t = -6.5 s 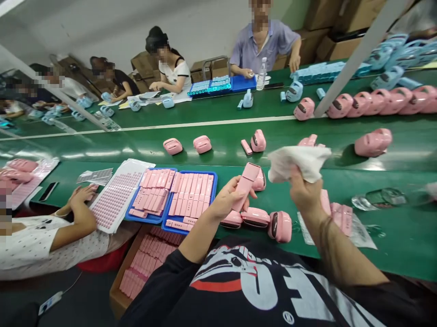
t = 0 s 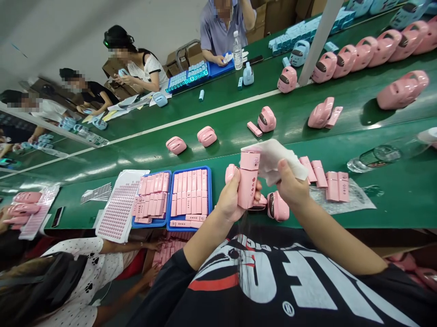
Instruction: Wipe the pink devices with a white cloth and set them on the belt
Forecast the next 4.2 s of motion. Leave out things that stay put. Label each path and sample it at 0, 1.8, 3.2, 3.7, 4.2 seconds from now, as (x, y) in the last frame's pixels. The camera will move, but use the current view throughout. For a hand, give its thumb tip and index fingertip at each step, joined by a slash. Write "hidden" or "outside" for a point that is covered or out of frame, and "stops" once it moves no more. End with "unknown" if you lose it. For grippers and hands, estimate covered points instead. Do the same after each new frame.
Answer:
white cloth: (279, 160) (297, 168) (276, 169) (275, 163) (389, 152)
pink speaker with handle: (207, 136) (208, 138) (250, 195) (254, 175) (239, 184)
pink toy microphone: (248, 179) (279, 165) stops
left hand: (238, 166)/(260, 173) (206, 129)/(206, 129) (259, 161)/(250, 155) (242, 174)/(236, 163) (240, 190)/(226, 177)
right hand: (281, 159)/(265, 150) (304, 171)/(294, 170) (267, 191)/(256, 151) (268, 167)/(260, 149) (399, 143)/(390, 145)

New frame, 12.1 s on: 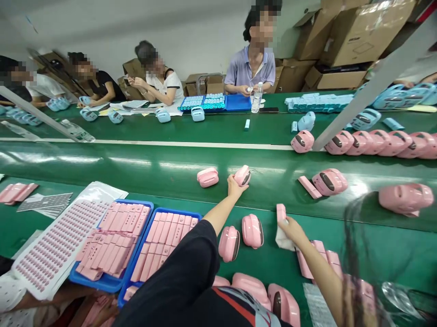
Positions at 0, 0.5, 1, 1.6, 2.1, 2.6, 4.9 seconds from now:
white cloth: (284, 238) hidden hidden outside outside outside outside
pink speaker with handle: (242, 176) (254, 184) stops
pink speaker with handle: (208, 177) (212, 177) (231, 214) outside outside outside (274, 293)
pink toy microphone: (281, 215) (281, 192) stops
left hand: (243, 177)/(239, 173) (216, 174)/(211, 168) (224, 198)/(226, 194) (275, 325)/(278, 313) unknown

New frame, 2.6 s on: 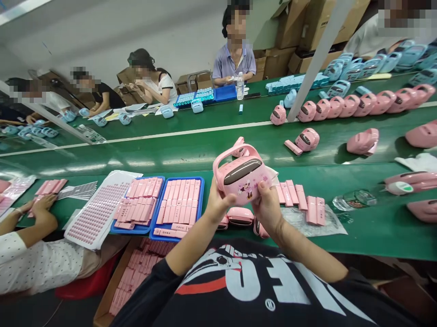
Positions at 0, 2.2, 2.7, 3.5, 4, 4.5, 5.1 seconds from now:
white cloth: (272, 176) (249, 155) (230, 187) (255, 175) (274, 198) (275, 194) (231, 161)
pink speaker with handle: (241, 176) (236, 168) (234, 167) (227, 176) (211, 161) (207, 150) (213, 150)
pink toy microphone: (279, 193) (279, 193) (279, 193) (279, 193) (279, 193) (269, 178) (222, 150)
left hand: (231, 189)/(231, 165) (220, 161)/(235, 164) (242, 178)/(240, 177) (211, 171)/(223, 174) (208, 154)/(208, 155) (206, 148)/(202, 147) (213, 187)/(210, 182)
right hand: (259, 181)/(252, 168) (255, 162)/(249, 148) (233, 198)/(218, 194) (256, 169)/(254, 171) (272, 195)/(277, 193) (269, 182)/(270, 180) (228, 153)/(230, 154)

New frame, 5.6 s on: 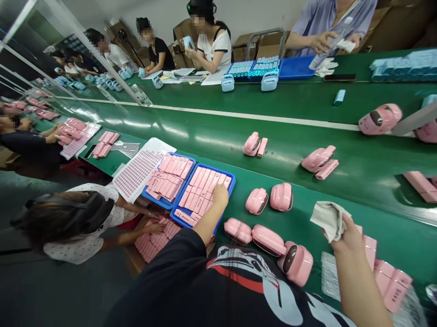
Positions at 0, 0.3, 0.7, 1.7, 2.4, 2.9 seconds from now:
white cloth: (304, 201) (334, 237) (339, 238) (345, 250) (342, 248) (348, 252)
pink toy microphone: (226, 183) (225, 183) (238, 197) (282, 223) hidden hidden
left hand: (229, 191)/(225, 187) (231, 189)/(227, 186) (238, 193)/(242, 193) (284, 223)/(280, 218) unknown

